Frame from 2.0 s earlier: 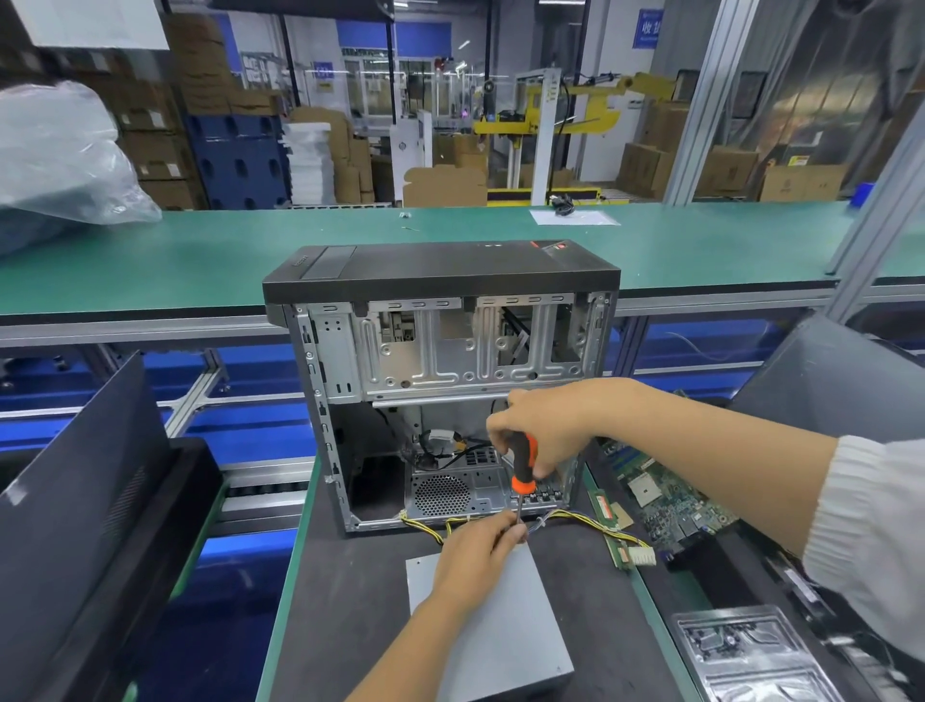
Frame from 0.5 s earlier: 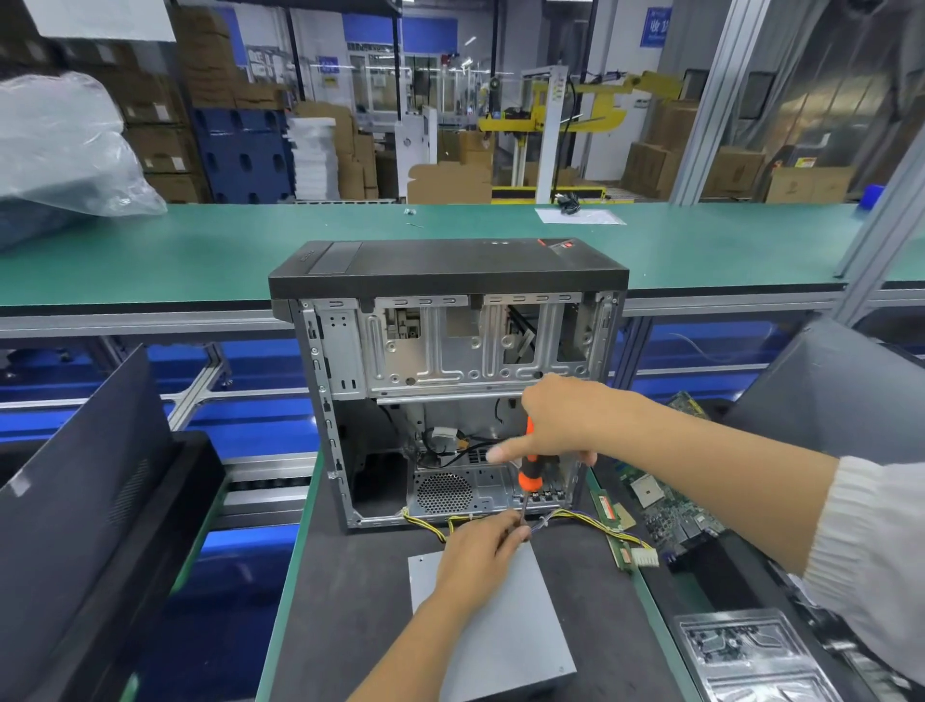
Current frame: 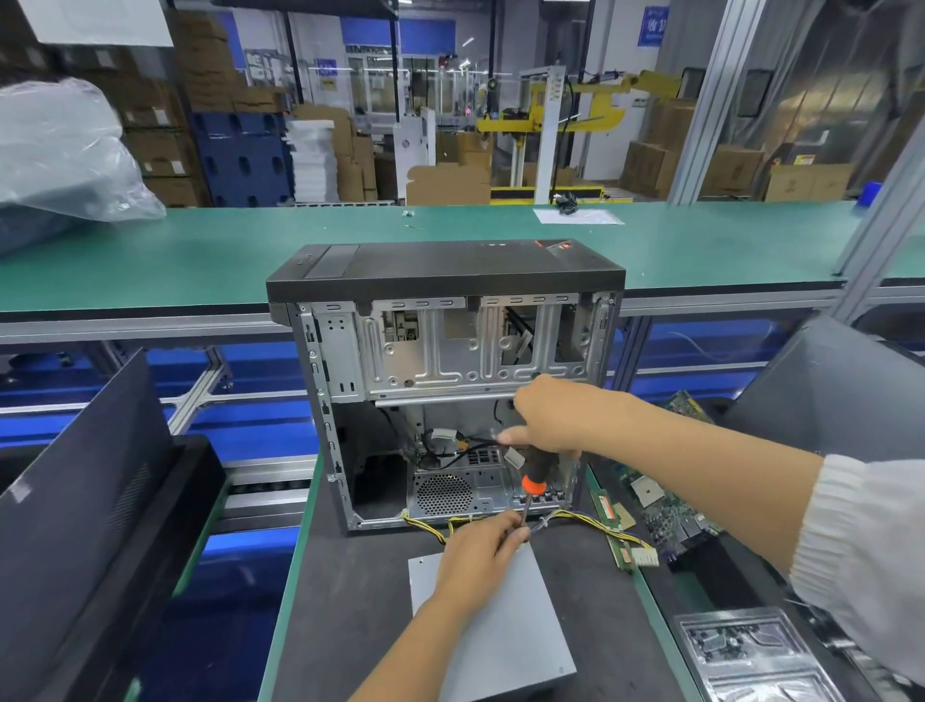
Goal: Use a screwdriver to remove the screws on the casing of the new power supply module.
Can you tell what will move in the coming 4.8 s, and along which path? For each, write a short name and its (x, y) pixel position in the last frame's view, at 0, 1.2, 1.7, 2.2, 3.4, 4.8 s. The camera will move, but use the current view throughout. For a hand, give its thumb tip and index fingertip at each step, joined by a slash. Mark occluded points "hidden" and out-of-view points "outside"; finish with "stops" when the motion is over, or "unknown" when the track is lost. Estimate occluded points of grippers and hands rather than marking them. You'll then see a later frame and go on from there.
orange and black screwdriver: (535, 476) (525, 471) (533, 474) (533, 452) (600, 587) (603, 604)
left hand: (525, 524)/(521, 533) (520, 516)/(526, 529) (521, 537)/(518, 532) (507, 523)/(505, 527) (576, 623)/(574, 613) (573, 629)/(574, 621)
right hand: (501, 442)/(541, 432) (484, 447)/(534, 433) (511, 452)/(534, 438) (518, 426)/(537, 399) (572, 534)/(599, 521) (564, 565)/(591, 534)

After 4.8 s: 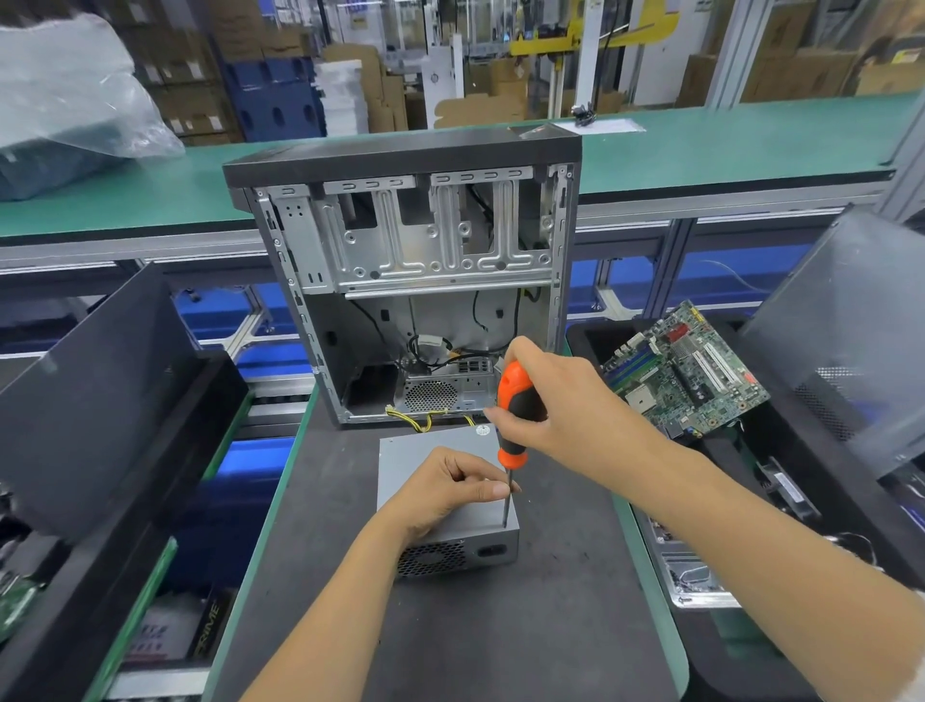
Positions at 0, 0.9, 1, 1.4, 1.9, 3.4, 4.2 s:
left hand: (511, 485)/(516, 482) (507, 499)/(523, 489) (510, 501)/(522, 500) (519, 499)/(530, 496) (525, 498)/(525, 511) stops
right hand: (478, 406)/(509, 382) (510, 425)/(485, 413) (522, 437)/(486, 423) (510, 425)/(493, 418) (519, 422)/(487, 413) (467, 402)/(538, 387) (473, 434)/(553, 400)

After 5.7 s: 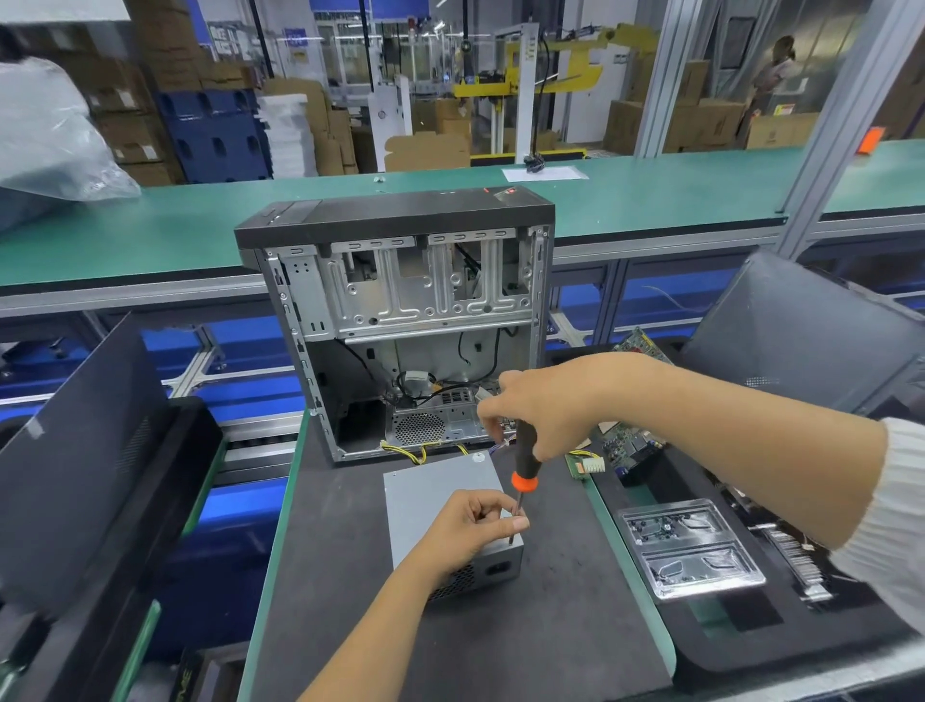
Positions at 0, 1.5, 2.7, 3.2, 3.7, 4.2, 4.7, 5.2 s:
orange and black screwdriver: (526, 469) (502, 423) (409, 491) (406, 494) (403, 493) (404, 497) (394, 512) (389, 505)
left hand: (527, 515)/(524, 519) (463, 473)/(490, 510) (402, 551)/(404, 553) stops
right hand: (534, 452)/(503, 438) (508, 394)/(498, 390) (399, 469)/(401, 458) (395, 476)/(398, 463) (390, 476)/(394, 461) (392, 478)/(394, 464) (361, 489)/(402, 466) (398, 477)/(371, 478)

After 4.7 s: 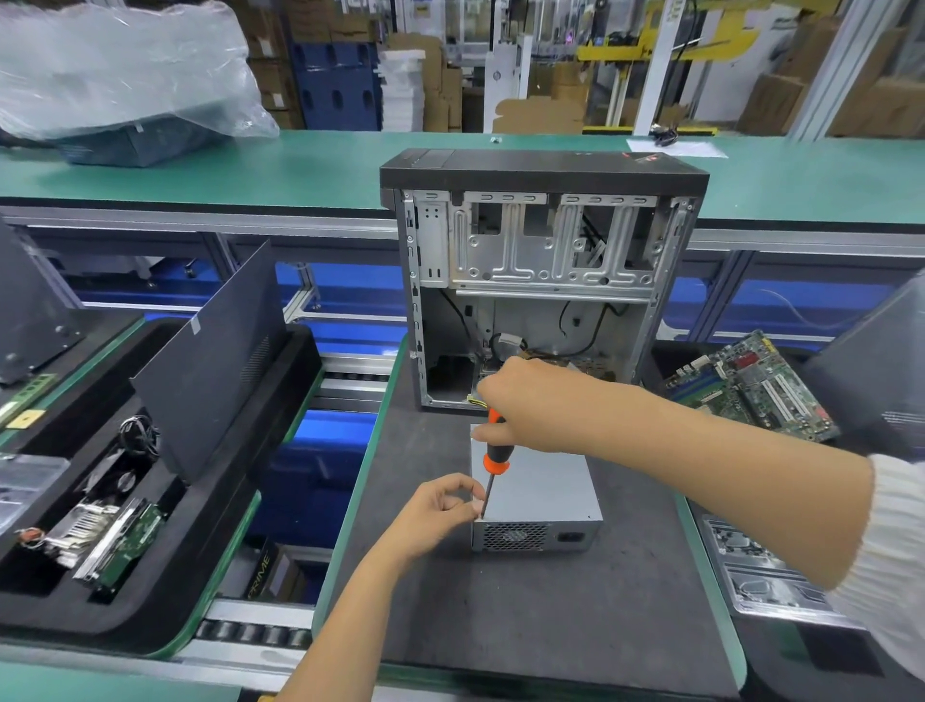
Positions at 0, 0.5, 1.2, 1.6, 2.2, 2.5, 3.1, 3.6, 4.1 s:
left hand: (482, 501)/(483, 499) (479, 501)/(488, 503) (500, 500)/(500, 502) (504, 485)/(509, 474) (506, 481)/(512, 477) (505, 483)/(505, 479) (517, 472)/(506, 474) (503, 459)/(509, 461) (510, 457)/(514, 467)
right hand: (469, 427)/(512, 414) (504, 424)/(478, 420) (455, 414)/(522, 404) (499, 433)/(469, 427) (506, 416)/(479, 417) (447, 406)/(517, 398) (458, 401)/(518, 395) (467, 393)/(508, 380) (506, 423)/(472, 402)

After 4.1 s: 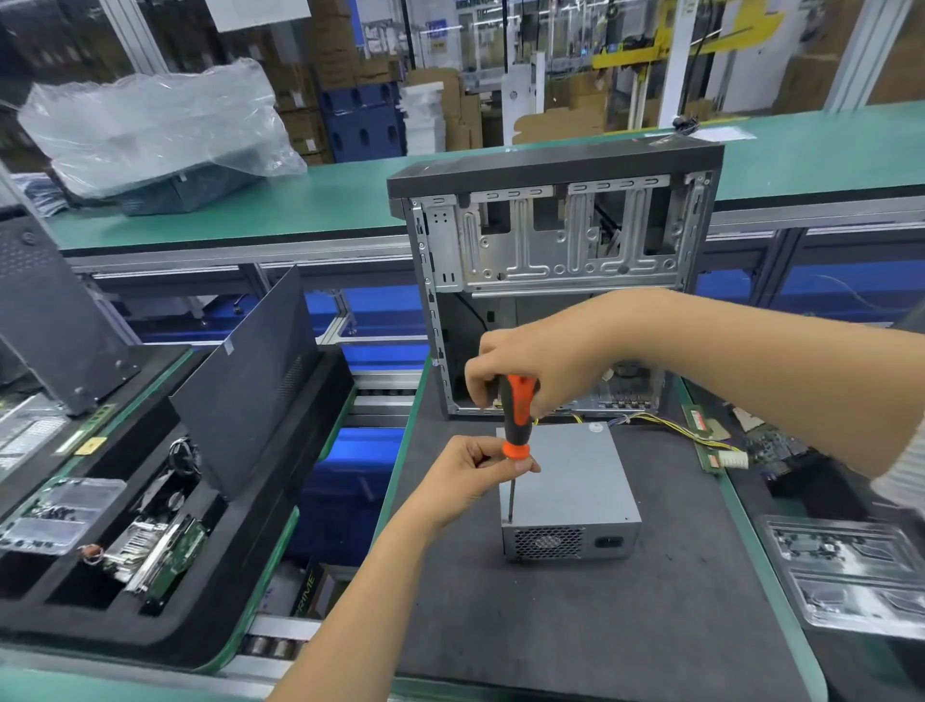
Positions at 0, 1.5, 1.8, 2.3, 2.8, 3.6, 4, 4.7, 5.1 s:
orange and black screwdriver: (516, 437) (508, 437) (519, 435) (517, 434) (518, 390) (509, 410) (521, 426) stops
left hand: (532, 455)/(538, 466) (530, 459)/(532, 465) (534, 462)/(536, 463) (528, 468)/(527, 460) (495, 487)/(507, 498) (430, 543)/(452, 546) (463, 560)/(491, 553) (509, 590)/(507, 554) (500, 581)/(476, 560)
right hand: (522, 417)/(486, 398) (501, 410)/(493, 389) (468, 406)/(528, 373) (488, 407)/(522, 388) (496, 349)/(533, 350) (494, 366)/(533, 381) (536, 389)/(542, 413) (544, 394)/(538, 422) (545, 396)/(539, 423)

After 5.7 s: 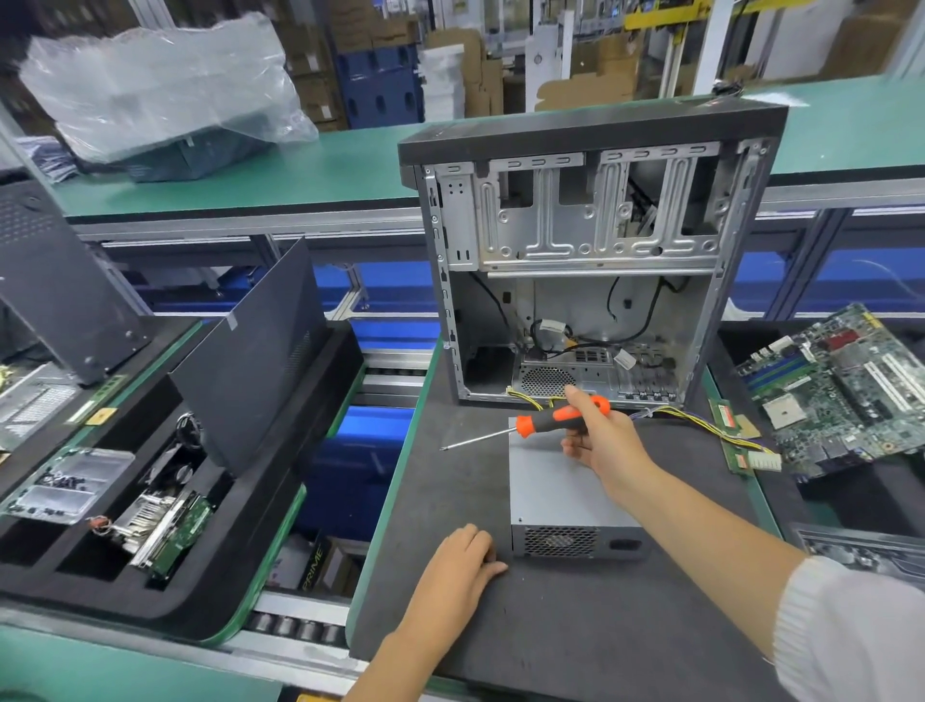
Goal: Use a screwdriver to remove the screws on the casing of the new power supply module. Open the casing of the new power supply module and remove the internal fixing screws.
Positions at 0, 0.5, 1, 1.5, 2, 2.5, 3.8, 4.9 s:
orange and black screwdriver: (536, 423) (641, 414) (691, 526) (720, 518) (733, 515) (780, 443) (568, 445) (603, 419)
grey metal power supply cover: (574, 478) (574, 478) (585, 471) (606, 464) (609, 456) (596, 380) (471, 426) (463, 440)
power supply body with vent grille: (581, 540) (581, 540) (583, 540) (607, 536) (601, 515) (601, 515) (601, 515) (608, 504)
left hand: (504, 553)/(489, 558) (500, 457)/(509, 474) (528, 447)/(530, 427) (548, 439)/(544, 424) (549, 424)/(544, 409) (533, 377)/(533, 367) (415, 373)/(441, 407) (578, 461)/(583, 421)
right hand: (566, 388)/(556, 416) (649, 374)/(667, 401) (622, 454)/(635, 473) (640, 452)/(675, 466) (647, 440)/(684, 456) (673, 366)/(674, 376) (509, 411)/(530, 404) (605, 441)/(611, 436)

